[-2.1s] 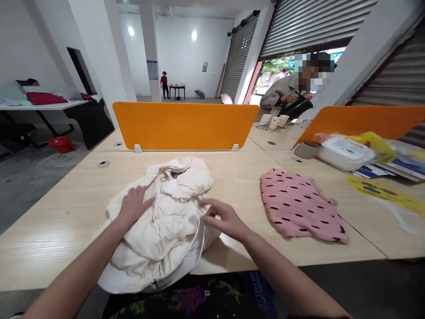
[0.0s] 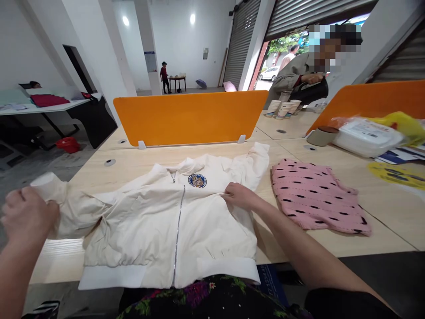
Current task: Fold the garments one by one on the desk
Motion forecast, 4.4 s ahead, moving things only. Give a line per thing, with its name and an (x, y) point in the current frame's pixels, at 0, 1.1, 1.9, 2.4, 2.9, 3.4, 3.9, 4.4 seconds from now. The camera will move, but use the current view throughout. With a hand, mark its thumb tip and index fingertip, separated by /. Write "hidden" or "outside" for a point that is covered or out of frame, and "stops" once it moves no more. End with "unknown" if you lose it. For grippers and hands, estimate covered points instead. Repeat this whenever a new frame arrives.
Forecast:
cream zip-up jacket: (178, 222) (185, 190) (187, 197) (189, 217) (186, 206) (187, 204) (190, 208) (189, 204)
left hand: (95, 201)/(95, 187) (145, 158)/(140, 150) (127, 226)/(120, 220) (143, 200)/(144, 194) (146, 183)/(142, 177) (185, 180)/(185, 174) (195, 191)/(194, 183) unknown
right hand: (223, 195)/(226, 197) (211, 149)/(211, 137) (233, 227)/(233, 228) (217, 192)/(213, 187) (188, 185)/(188, 176) (189, 184)/(187, 176) (200, 154)/(202, 158) unknown

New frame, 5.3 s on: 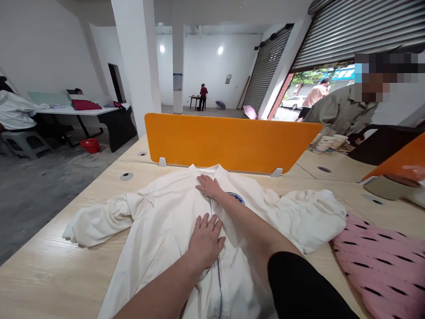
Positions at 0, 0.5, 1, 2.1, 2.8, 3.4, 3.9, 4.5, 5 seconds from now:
cream zip-up jacket: (212, 239) (213, 243) (213, 239) (213, 248) (212, 246) (212, 248) (212, 245) (214, 251) (212, 249)
left hand: (226, 237)/(223, 222) (225, 236)/(222, 220) (225, 236)/(222, 219) (225, 235)/(222, 219) (182, 211)/(180, 203) (77, 197)/(76, 189) unknown
right hand: (200, 184)/(200, 177) (250, 201)/(246, 193) (332, 193)/(330, 193) (238, 200)/(238, 192) (222, 211)/(216, 202) (222, 211)/(216, 203) (222, 211)/(216, 203) (222, 210)/(215, 203) (228, 202)/(224, 198)

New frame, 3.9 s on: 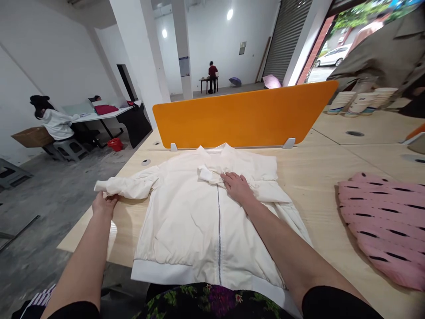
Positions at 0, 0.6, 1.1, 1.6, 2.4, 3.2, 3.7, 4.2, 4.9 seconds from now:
right hand: (226, 182)/(220, 176) (225, 181)/(219, 175) (229, 173)/(227, 171) (232, 171)/(229, 172) (216, 180)/(216, 168) (227, 175)/(227, 174) (223, 178)/(226, 172) (217, 184)/(219, 178) (212, 189)/(210, 191)

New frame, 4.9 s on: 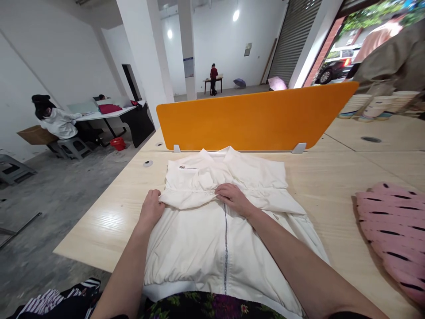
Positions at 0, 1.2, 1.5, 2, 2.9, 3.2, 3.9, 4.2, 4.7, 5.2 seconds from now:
left hand: (160, 202)/(162, 197) (157, 207)/(163, 205) (158, 207)/(163, 205) (162, 206)/(165, 205) (156, 206)/(161, 204) (156, 206)/(162, 204) (154, 205)/(157, 204) (155, 204)/(160, 205) (173, 166)/(176, 163) (173, 164)/(172, 162)
right hand: (217, 195)/(214, 197) (226, 201)/(220, 202) (226, 202)/(221, 202) (221, 201)/(220, 202) (226, 200)/(220, 202) (226, 200)/(220, 202) (227, 201)/(222, 203) (226, 201)/(224, 205) (220, 200)/(221, 202) (221, 199)/(222, 201)

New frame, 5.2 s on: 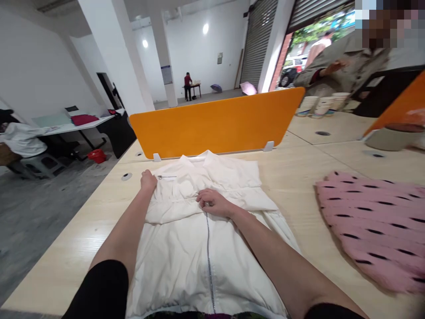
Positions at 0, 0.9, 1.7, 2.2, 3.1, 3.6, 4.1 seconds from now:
left hand: (152, 176)/(151, 173) (210, 202)/(211, 190) (214, 205)/(214, 194) (213, 205)/(213, 194) (214, 206)/(214, 194) (215, 205)/(214, 193) (213, 198)/(212, 187)
right hand: (202, 207)/(203, 209) (240, 190)/(232, 187) (276, 206)/(268, 206) (244, 163)/(239, 157) (242, 189)/(243, 179) (239, 204)/(236, 193) (248, 229)/(246, 210)

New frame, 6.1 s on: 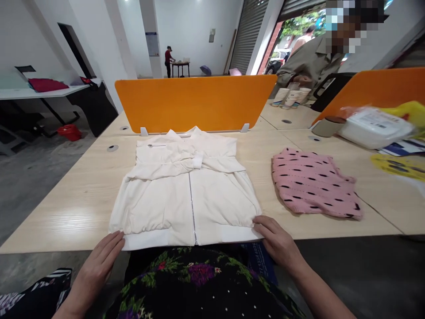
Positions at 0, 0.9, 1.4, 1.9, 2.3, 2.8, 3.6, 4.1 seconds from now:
cream zip-up jacket: (190, 183) (191, 186) (187, 192) (185, 180) (184, 181) (182, 181) (186, 180) (186, 181)
right hand: (264, 233)/(249, 231) (255, 221)/(242, 213) (271, 170)/(267, 168) (226, 154)/(227, 159) (225, 153)/(226, 154) (221, 162)/(220, 159) (254, 182)/(254, 183) (219, 176)/(218, 172)

